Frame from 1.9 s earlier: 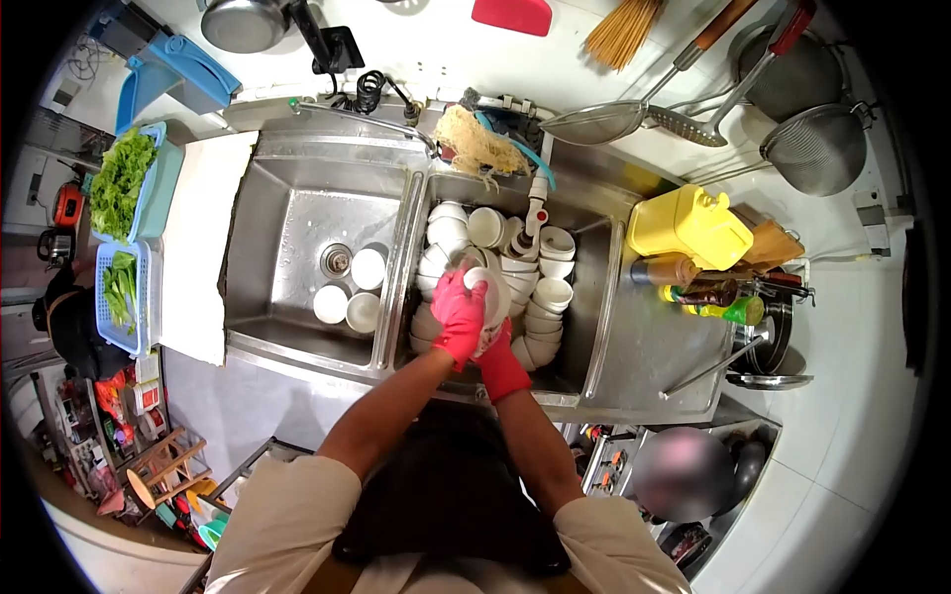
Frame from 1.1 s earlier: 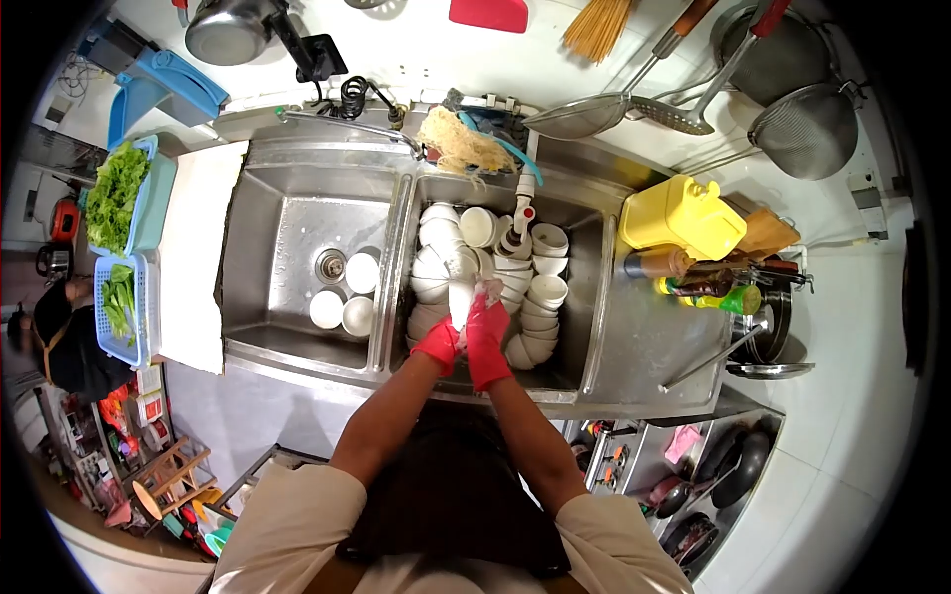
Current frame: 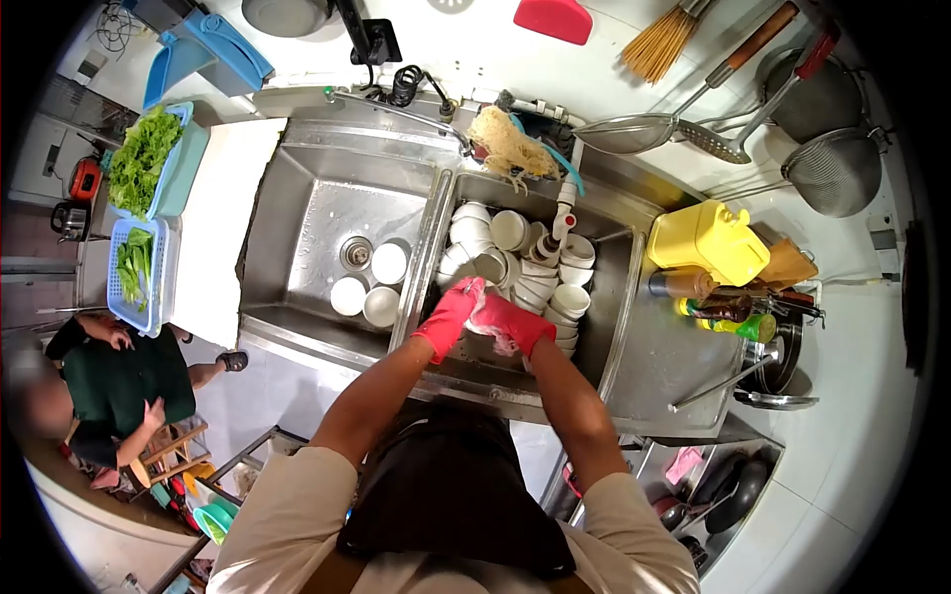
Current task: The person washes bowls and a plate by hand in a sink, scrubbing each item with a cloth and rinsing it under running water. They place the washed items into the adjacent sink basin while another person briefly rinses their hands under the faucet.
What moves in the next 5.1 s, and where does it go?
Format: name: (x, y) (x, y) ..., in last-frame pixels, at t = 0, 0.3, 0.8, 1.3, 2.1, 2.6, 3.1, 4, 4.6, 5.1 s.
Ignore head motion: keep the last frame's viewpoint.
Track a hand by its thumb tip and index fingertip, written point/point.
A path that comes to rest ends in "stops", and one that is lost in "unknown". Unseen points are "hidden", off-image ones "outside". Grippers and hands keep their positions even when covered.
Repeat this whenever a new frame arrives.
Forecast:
pink dishcloth: (487, 315) (480, 304) (515, 325) (549, 345) (581, 356) (578, 340) (523, 296) (517, 302) (533, 324) (563, 303)
small white bowl: (475, 307) (471, 301) (345, 257) (347, 295) stops
small white bowl: hidden hidden hidden hidden (508, 320) (518, 297) (516, 306) (510, 322) (527, 345) (540, 306)
left hand: (480, 282)/(477, 281) (471, 272)/(471, 273) (329, 259)/(327, 248) (334, 273)/(330, 268) (510, 313)/(497, 301) (526, 305)/(517, 282) (509, 297)/(506, 285) (503, 261)/(501, 253) (557, 186)/(556, 175) (540, 313)/(542, 291)
right hand: (473, 310)/(475, 308) (470, 289)/(472, 286) (508, 311)/(509, 303) (556, 336)/(558, 328) (587, 353)/(590, 346) (584, 336)/(579, 334) (512, 312)/(522, 299) (509, 314)/(515, 307) (534, 327)/(527, 317) (545, 312)/(546, 306)

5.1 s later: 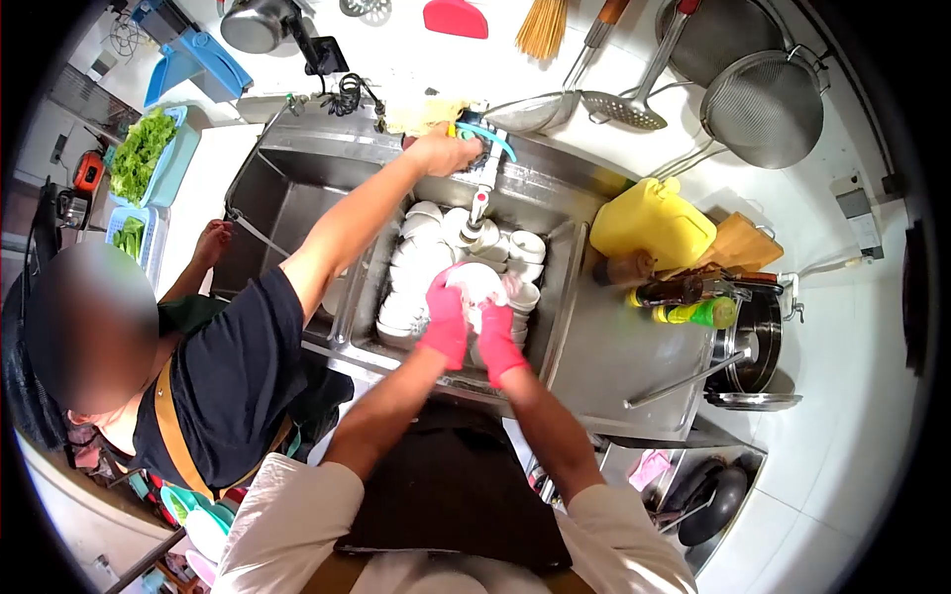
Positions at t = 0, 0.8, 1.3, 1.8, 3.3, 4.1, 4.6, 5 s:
pink dishcloth: (502, 291) (498, 295) (486, 287) (493, 316) (522, 299) (465, 288) (505, 267) (495, 298)
small white bowl: (473, 290) (477, 300) (474, 313) (472, 305) (470, 296) (464, 310) (469, 309) (472, 299)
left hand: (463, 290)/(466, 270) (467, 284)/(473, 267) (470, 298)/(476, 296) (463, 294)/(450, 284) (454, 292)/(441, 275) (466, 292)/(464, 293) (468, 295)/(467, 290) (468, 298)/(467, 272)
right hand: (484, 300)/(485, 294) (487, 307)/(491, 290) (492, 285)/(488, 272) (475, 295)/(469, 283) (500, 302)/(501, 288) (456, 292)/(455, 291) (487, 286)/(484, 270) (472, 310)/(469, 304)

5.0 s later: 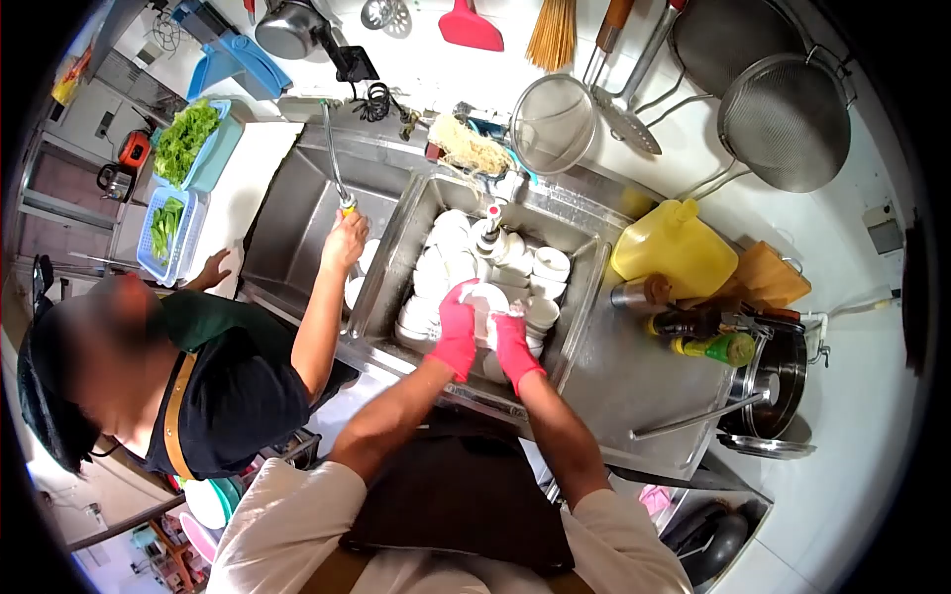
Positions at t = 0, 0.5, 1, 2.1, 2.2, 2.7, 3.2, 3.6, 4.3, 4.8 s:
pink dishcloth: (511, 312) (496, 322) (471, 320) (511, 330) (515, 333) (529, 356) (523, 337) (482, 285) (473, 292) (472, 277)
small white bowl: (484, 310) (473, 305) (387, 280) hidden hidden hidden hidden hidden hidden hidden
small white bowl: hidden hidden hidden hidden hidden (475, 333) (459, 296) (471, 301) (466, 318) (461, 320)
left hand: (475, 308)/(477, 282) (457, 300)/(453, 287) (385, 284)/(390, 283) (380, 267)/(378, 260) (446, 297)/(436, 274) (465, 328)/(464, 330) (461, 305)/(447, 282) (459, 281)/(460, 283) (457, 289)/(462, 296) (456, 300)/(464, 304)
right hand: (486, 321)/(485, 315) (480, 319)/(482, 315) (462, 317)/(468, 301) (506, 332)/(507, 316) (510, 330)/(511, 317) (526, 347)/(526, 343) (516, 319)/(515, 338) (477, 300)/(480, 292) (460, 309)/(464, 308) (475, 300)/(468, 281)

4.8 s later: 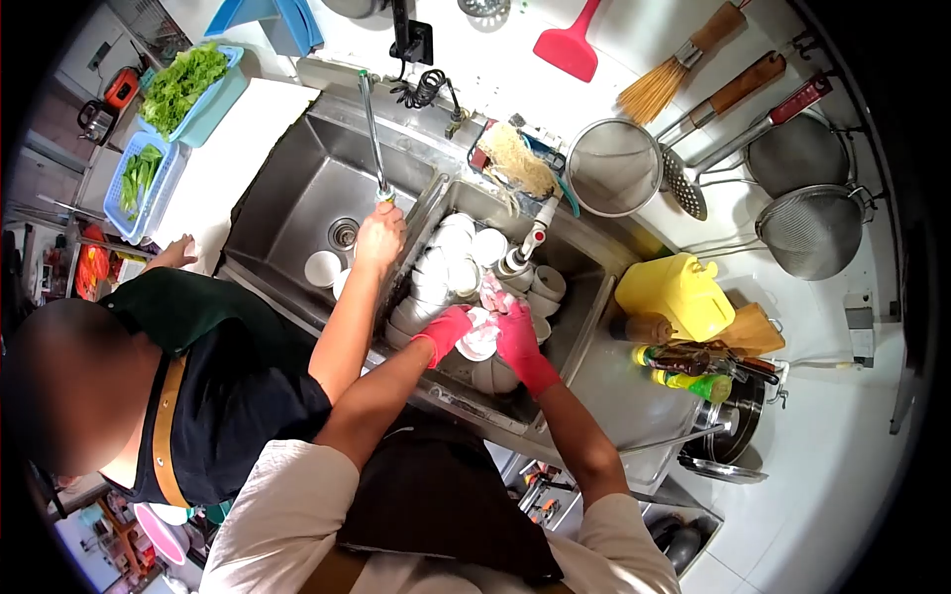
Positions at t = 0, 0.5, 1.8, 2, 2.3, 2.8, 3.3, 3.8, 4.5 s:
pink dishcloth: (496, 296) (499, 323) (501, 334) (504, 317) (484, 297) (491, 345) (492, 316) (467, 304) (487, 348)
small white bowl: (477, 336) (491, 358) (477, 314) (483, 328) (495, 320) (474, 317) (469, 309) (465, 332) (460, 315)
left hand: (471, 314)/(477, 318) (491, 325)/(494, 322) (460, 301)/(476, 294) (486, 320)/(500, 322) (497, 322)/(505, 332) (460, 309)/(457, 294) (481, 309)/(489, 304) (459, 340)/(466, 344) (457, 309)/(446, 293)
right hand: (496, 319)/(493, 299) (491, 337)/(492, 326) (499, 333)/(501, 322) (497, 315)/(504, 302) (509, 308)/(488, 304) (504, 328)/(493, 322) (493, 316)/(487, 315) (468, 314)/(471, 298) (502, 330)/(489, 329)

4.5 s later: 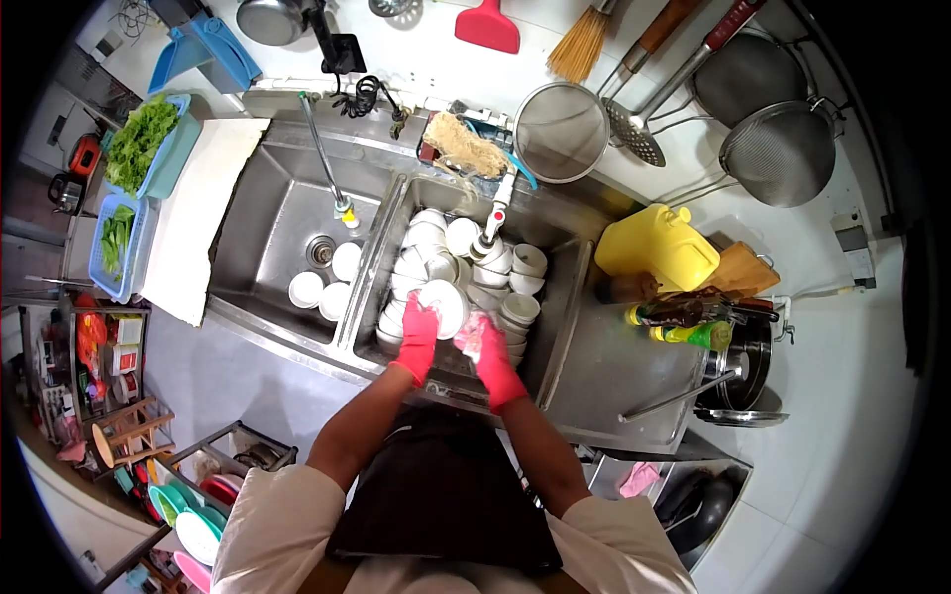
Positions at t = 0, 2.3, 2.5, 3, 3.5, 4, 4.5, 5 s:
pink dishcloth: (473, 336) (516, 344) (528, 358) (530, 360) (492, 321) (459, 299) (454, 306) (482, 296)
small white bowl: (440, 309) (333, 299) stops
small white bowl: hidden hidden (491, 356) (446, 333) (450, 302) (456, 312) (443, 309) (455, 310)
left hand: (436, 303)/(424, 290) (451, 314)/(450, 306) (487, 353)/(482, 353) (440, 324)/(434, 325) (458, 297)/(443, 281) (445, 285)/(453, 290) (438, 287)/(438, 286) (452, 292)/(456, 278)
right hand: (483, 316)/(471, 317) (523, 334)/(512, 328) (530, 355)/(524, 348) (525, 355)/(527, 350) (495, 325)/(488, 315) (447, 306)/(445, 309) (448, 318)/(446, 317) (483, 281)/(488, 272)

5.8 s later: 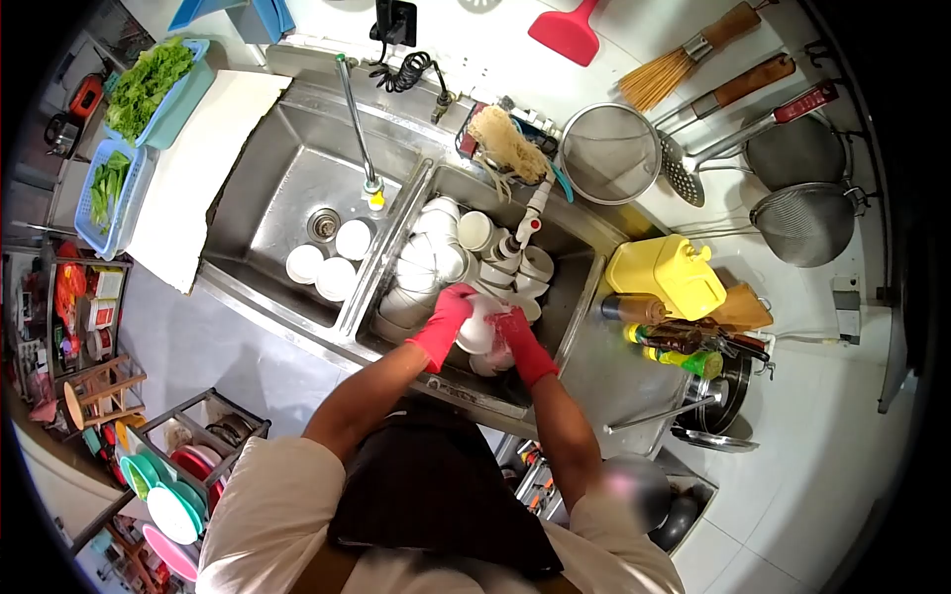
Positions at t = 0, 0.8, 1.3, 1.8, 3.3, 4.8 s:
pink dishcloth: (499, 339) (489, 329) (484, 319) (479, 300) (477, 337) (515, 356)
small white bowl: (477, 324) (478, 301) (478, 297) (473, 326) (350, 237) (363, 236)
left hand: (478, 304)/(479, 296) (462, 293)/(462, 275) (473, 287)/(475, 271) (478, 316)/(484, 324) (335, 233)/(333, 236) (472, 313)/(461, 289)
right hand: (490, 315)/(487, 312) (487, 313)/(485, 317) (487, 304)/(487, 295) (483, 294)/(465, 290) (491, 320)/(488, 313) (530, 347)/(532, 339)

